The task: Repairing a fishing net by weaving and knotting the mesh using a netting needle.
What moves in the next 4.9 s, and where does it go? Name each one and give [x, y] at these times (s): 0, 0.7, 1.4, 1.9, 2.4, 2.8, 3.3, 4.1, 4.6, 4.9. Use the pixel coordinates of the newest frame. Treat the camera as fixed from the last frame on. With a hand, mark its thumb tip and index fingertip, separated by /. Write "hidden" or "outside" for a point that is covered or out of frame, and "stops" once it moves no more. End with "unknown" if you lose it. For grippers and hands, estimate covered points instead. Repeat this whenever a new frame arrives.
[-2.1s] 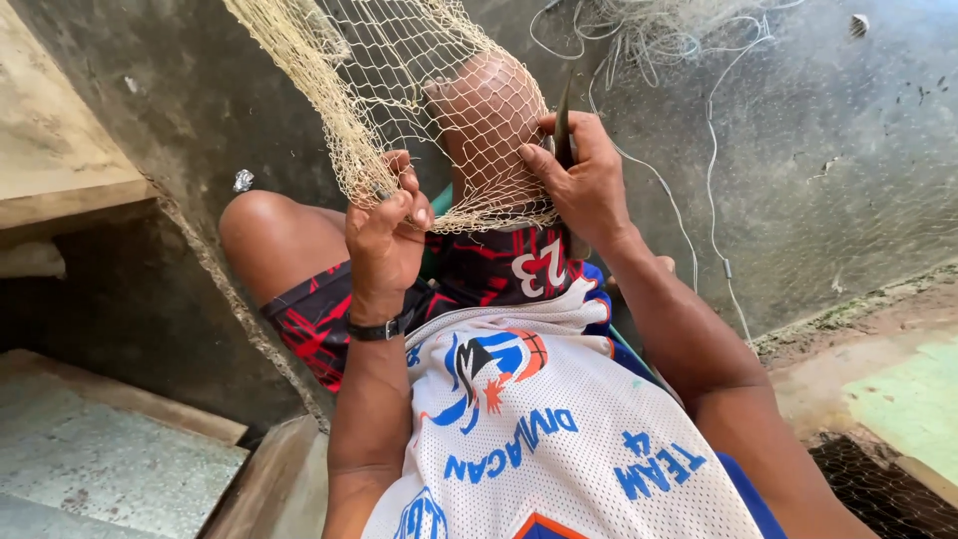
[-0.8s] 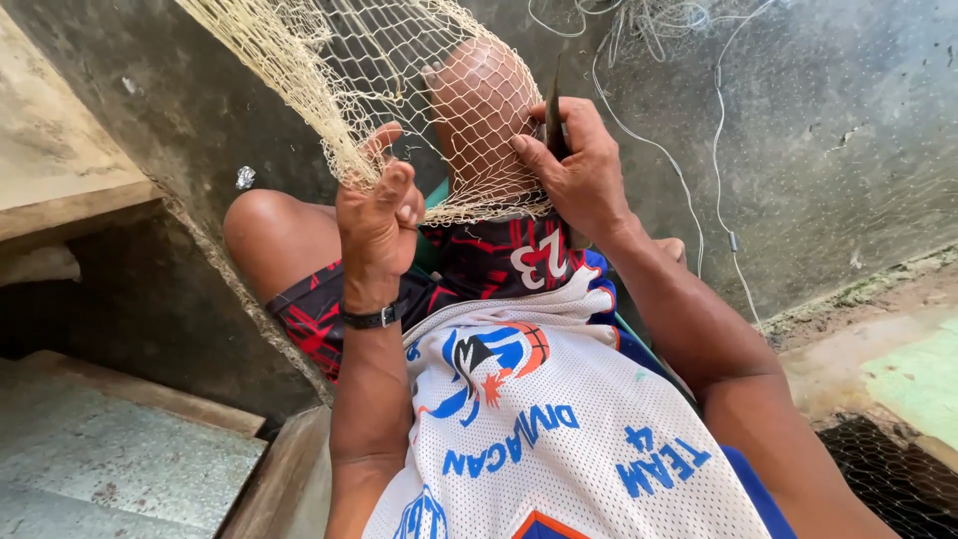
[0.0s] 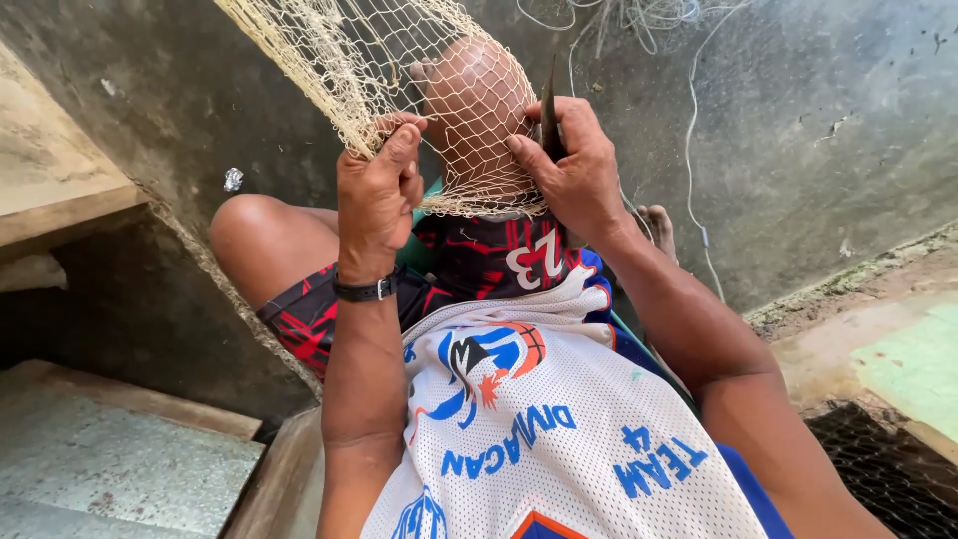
beige fishing net: [401, 90] [379, 106] [378, 113] [379, 118] [384, 122] [393, 119] [402, 111] [399, 88] [410, 85] [394, 89]
knife with dark handle: [549, 126] [454, 163] [452, 167] [451, 168] [458, 176] [502, 180] [547, 184] [545, 197] [520, 165] [476, 134]
left hand: [409, 131]/[423, 126] [393, 166]/[396, 161] [409, 190]/[408, 188] [428, 195]/[421, 195] [432, 189]/[431, 184] [417, 188]/[426, 191] [418, 186]/[397, 136] [400, 153]/[403, 145] [426, 145]/[428, 132] [421, 160]/[421, 135]
right hand: [514, 138]/[527, 115] [448, 189]/[465, 181] [441, 192]/[466, 190] [455, 184]/[479, 211] [466, 188]/[475, 233] [502, 266]/[512, 297] [536, 121]/[519, 161] [534, 144]/[516, 174] [518, 162]/[500, 187] [486, 158]/[492, 155]

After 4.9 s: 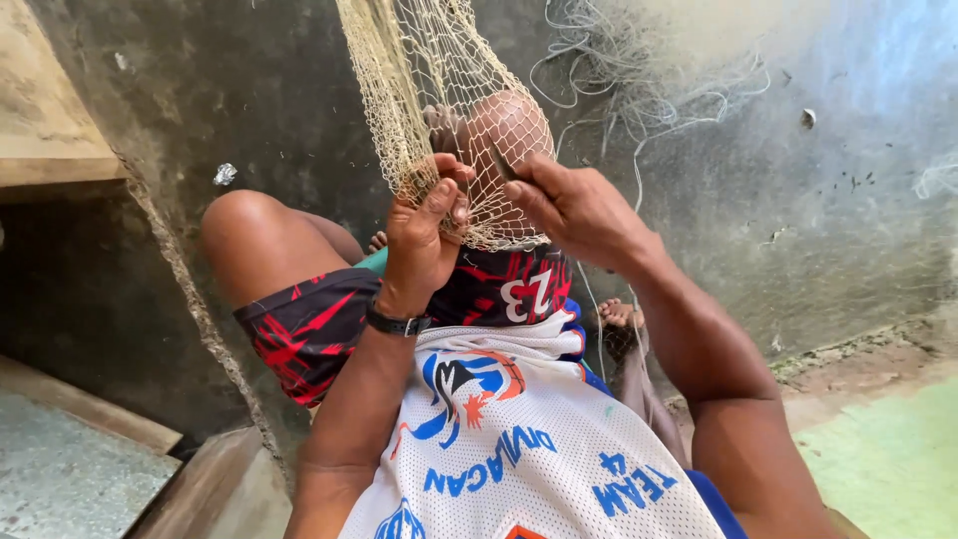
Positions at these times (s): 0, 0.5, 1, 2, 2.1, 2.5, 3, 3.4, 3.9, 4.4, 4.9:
beige fishing net: [442, 117] [436, 118] [437, 126] [439, 130] [439, 134] [441, 134] [445, 135] [447, 138] [455, 133] [438, 119] [408, 92]
knife with dark handle: [506, 169] [485, 170] [472, 169] [467, 176] [482, 189] [531, 162] [525, 182] [508, 190] [550, 199] [585, 207] [566, 170]
left hand: [451, 183]/[455, 162] [469, 199]/[452, 185] [483, 209]/[465, 189] [476, 188]/[480, 196] [459, 177]/[450, 177] [492, 197]/[476, 189] [512, 199]/[509, 205] [520, 204]/[496, 189] [505, 194]/[482, 183] [420, 187]/[416, 175] [385, 202]/[379, 200]
right hand: [512, 191]/[515, 191] [504, 178]/[507, 187] [484, 164]/[508, 195] [484, 185]/[529, 212] [495, 194]/[544, 221] [520, 192]/[554, 181] [512, 203]/[552, 196] [522, 184]/[545, 214] [513, 230]/[534, 258] [582, 133]/[559, 156] [524, 182]/[536, 157]

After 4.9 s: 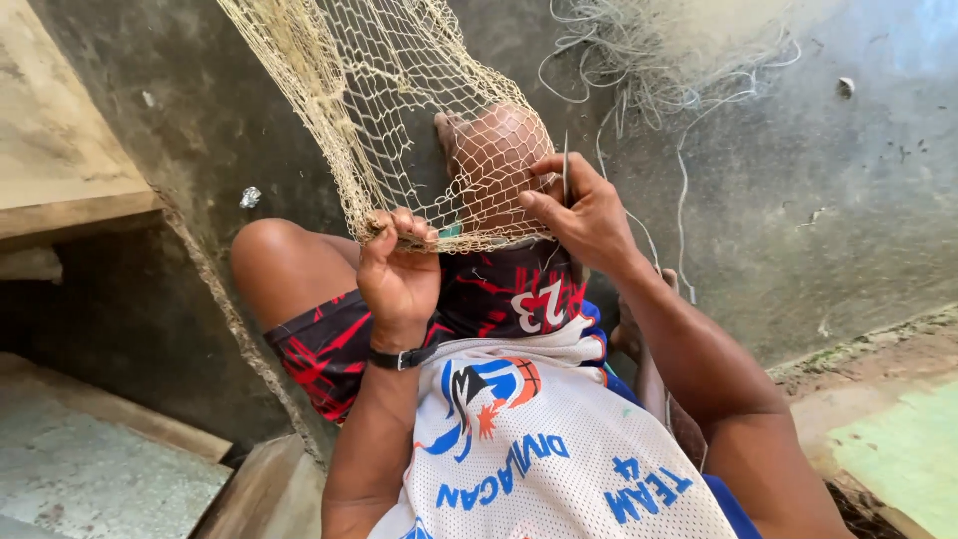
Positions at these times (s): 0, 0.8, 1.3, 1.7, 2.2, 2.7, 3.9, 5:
beige fishing net: [404, 120] [398, 143] [438, 152] [449, 150] [444, 150] [440, 163] [440, 179] [415, 156]
knife with dark handle: [567, 183] [560, 209] [570, 222] [573, 220] [531, 306] [532, 243] [543, 282] [580, 169]
left hand: [391, 228]/[385, 226] [387, 234]/[392, 226] [467, 216]/[470, 205] [468, 197]/[471, 192] [481, 227]/[485, 220] [501, 248]/[509, 237] [512, 246]/[515, 240] [380, 228]/[389, 220]
right hand: [525, 198]/[536, 171] [519, 228]/[528, 193] [528, 240]/[537, 204] [529, 235]/[540, 202] [523, 314]/[510, 317] [517, 268]/[537, 249] [542, 249]/[532, 277] [548, 173]/[561, 153]

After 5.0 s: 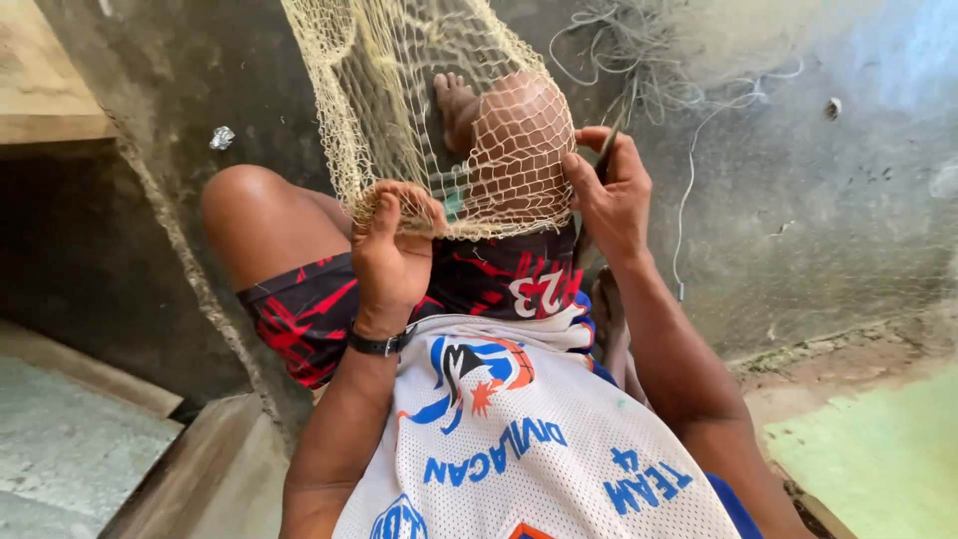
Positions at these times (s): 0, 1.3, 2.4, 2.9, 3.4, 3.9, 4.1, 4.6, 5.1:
beige fishing net: [434, 120] [420, 110] [424, 152] [439, 162] [448, 156] [445, 159] [446, 160] [447, 160] [436, 151]
knife with dark handle: [603, 157] [595, 239] [544, 224] [560, 189] [534, 270] [506, 217] [519, 213] [542, 218] [656, 238]
left hand: [389, 193]/[400, 187] [374, 177]/[380, 179] [387, 234]/[394, 233] [402, 251]/[411, 218] [424, 205]/[432, 195] [434, 225]/[452, 218] [436, 230]/[453, 204] [445, 237]/[455, 248] [415, 251]/[423, 204]
right hand: [569, 156]/[586, 137] [568, 235]/[570, 226] [494, 217]/[498, 203] [511, 180]/[521, 155] [496, 273]/[494, 252] [496, 242]/[489, 249] [508, 233]/[500, 235] [521, 233]/[513, 242] [660, 177]/[649, 167]

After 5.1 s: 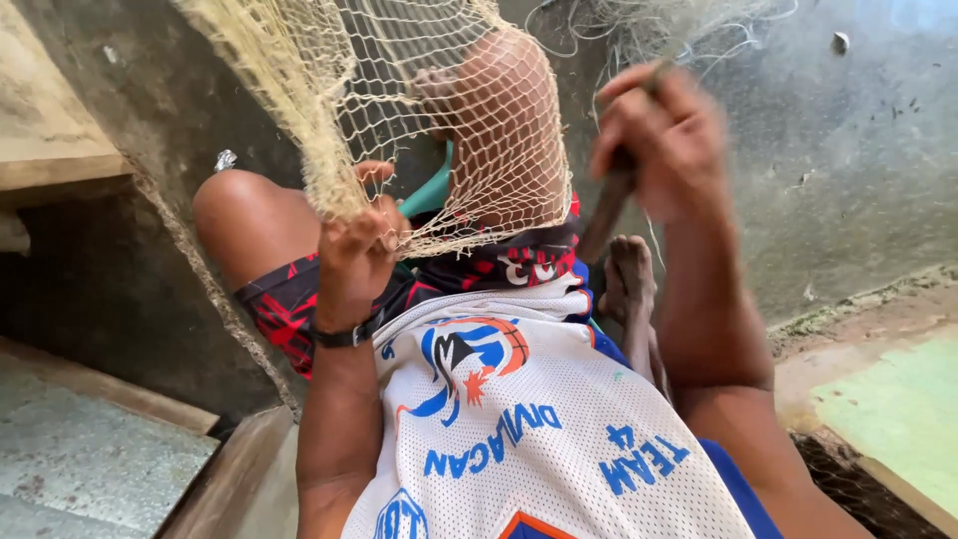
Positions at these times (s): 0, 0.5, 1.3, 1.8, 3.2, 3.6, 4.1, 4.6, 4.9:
beige fishing net: [392, 112] [359, 90] [302, 195] [391, 87] [468, 243] [400, 158] [383, 9] outside outside
knife with dark handle: [621, 168] [596, 112] [534, 141] [493, 91] stops
grey netting needle: hidden hidden hidden hidden hidden hidden [303, 84] [303, 84] [325, 75]
left hand: [383, 212]/[391, 170] [362, 200]/[376, 203] [455, 120]/[459, 102] [437, 208]/[446, 208] [407, 220]/[433, 234] [329, 139]/[372, 149] [460, 138]/[471, 101] [305, 40]/[305, 6] [230, 1]/outside
right hand: [615, 103]/[606, 97] [585, 104]/[588, 115] [527, 146]/[529, 149] [533, 136]/[539, 126] [409, 314]/[406, 311] [408, 346]/[388, 332] [362, 161]/[357, 165] [339, 97]/[334, 82] [351, 89]/[356, 86]

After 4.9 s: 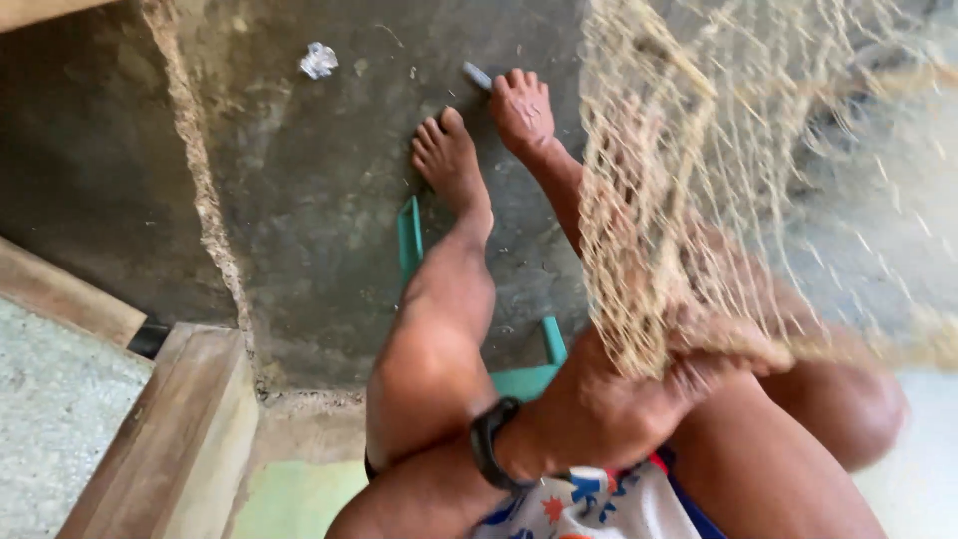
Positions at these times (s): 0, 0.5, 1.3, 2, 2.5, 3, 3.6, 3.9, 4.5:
beige fishing net: [704, 187] [372, 85] outside [442, 254] [473, 381] [535, 352] [566, 376] [571, 396] [567, 421]
grey netting needle: [482, 79] [457, 135] [455, 138] hidden hidden [718, 452] [745, 468] [754, 456] [744, 461]
left hand: [743, 360]/[773, 356] [386, 140]/[401, 124] [304, 140]/[321, 118] [416, 354]/[424, 344] [354, 461]/[351, 445] [351, 422]/[357, 404] [398, 461]/[371, 438] [401, 450]/[383, 444] [454, 501]/[476, 510]
right hand: [495, 96]/[502, 95] [466, 139]/[474, 129] [581, 94]/[587, 95] [522, 186]/[488, 196] [721, 371]/[725, 378] [678, 413]/[684, 423] [704, 418]/[711, 424] [714, 406]/[716, 406] [695, 418]/[702, 411]

